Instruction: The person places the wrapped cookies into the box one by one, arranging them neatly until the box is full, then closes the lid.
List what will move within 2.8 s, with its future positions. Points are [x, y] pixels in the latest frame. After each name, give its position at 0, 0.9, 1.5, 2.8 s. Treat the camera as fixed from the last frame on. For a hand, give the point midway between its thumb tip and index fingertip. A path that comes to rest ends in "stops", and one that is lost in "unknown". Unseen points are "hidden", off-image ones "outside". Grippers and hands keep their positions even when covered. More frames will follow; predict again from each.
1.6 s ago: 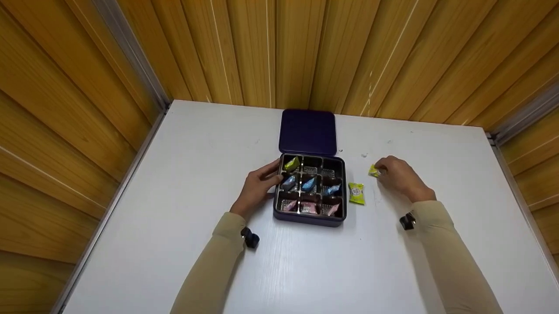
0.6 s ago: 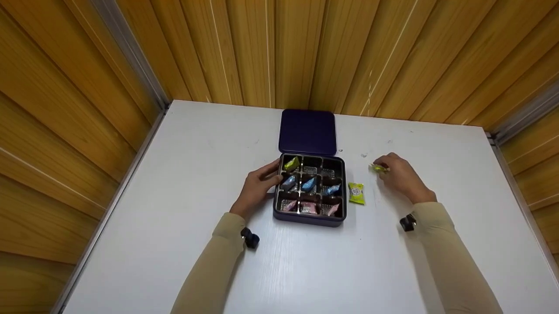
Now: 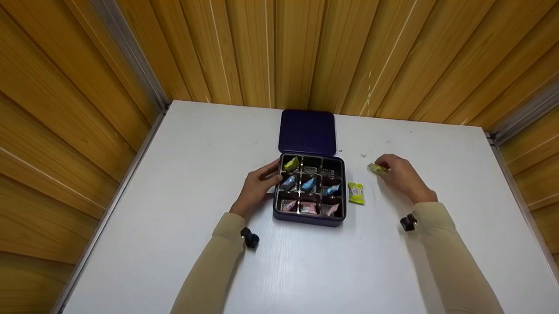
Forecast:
yellow wrapped cookie: [376, 168] [374, 163] [368, 158] [354, 153]
right hand: [382, 172] [379, 166] [374, 161] [360, 157]

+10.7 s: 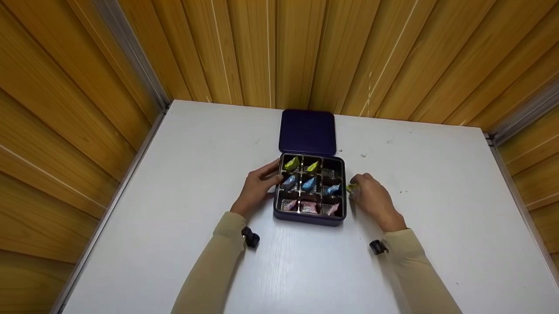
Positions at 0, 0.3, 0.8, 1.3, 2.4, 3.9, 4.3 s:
yellow wrapped cookie: [353, 189] [353, 190] [357, 188] [358, 185] [362, 175] [352, 162] [344, 164]
right hand: [359, 191] [360, 193] [361, 193] [363, 189] [369, 180] [355, 164] [347, 166]

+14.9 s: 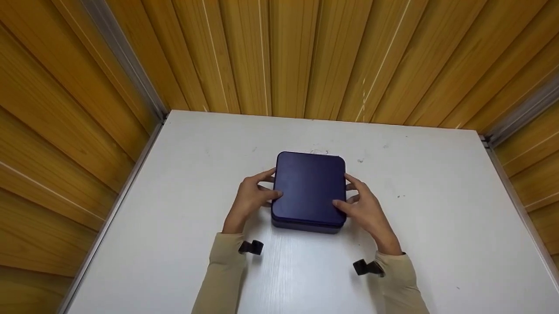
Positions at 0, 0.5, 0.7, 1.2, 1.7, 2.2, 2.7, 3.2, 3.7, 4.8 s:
left hand: [284, 184] [284, 184] [284, 185] [284, 187] [284, 189] [285, 190] [285, 191] [288, 172] stops
right hand: [345, 190] [344, 192] [345, 193] [343, 195] [343, 196] [343, 197] [343, 200] [340, 177] stops

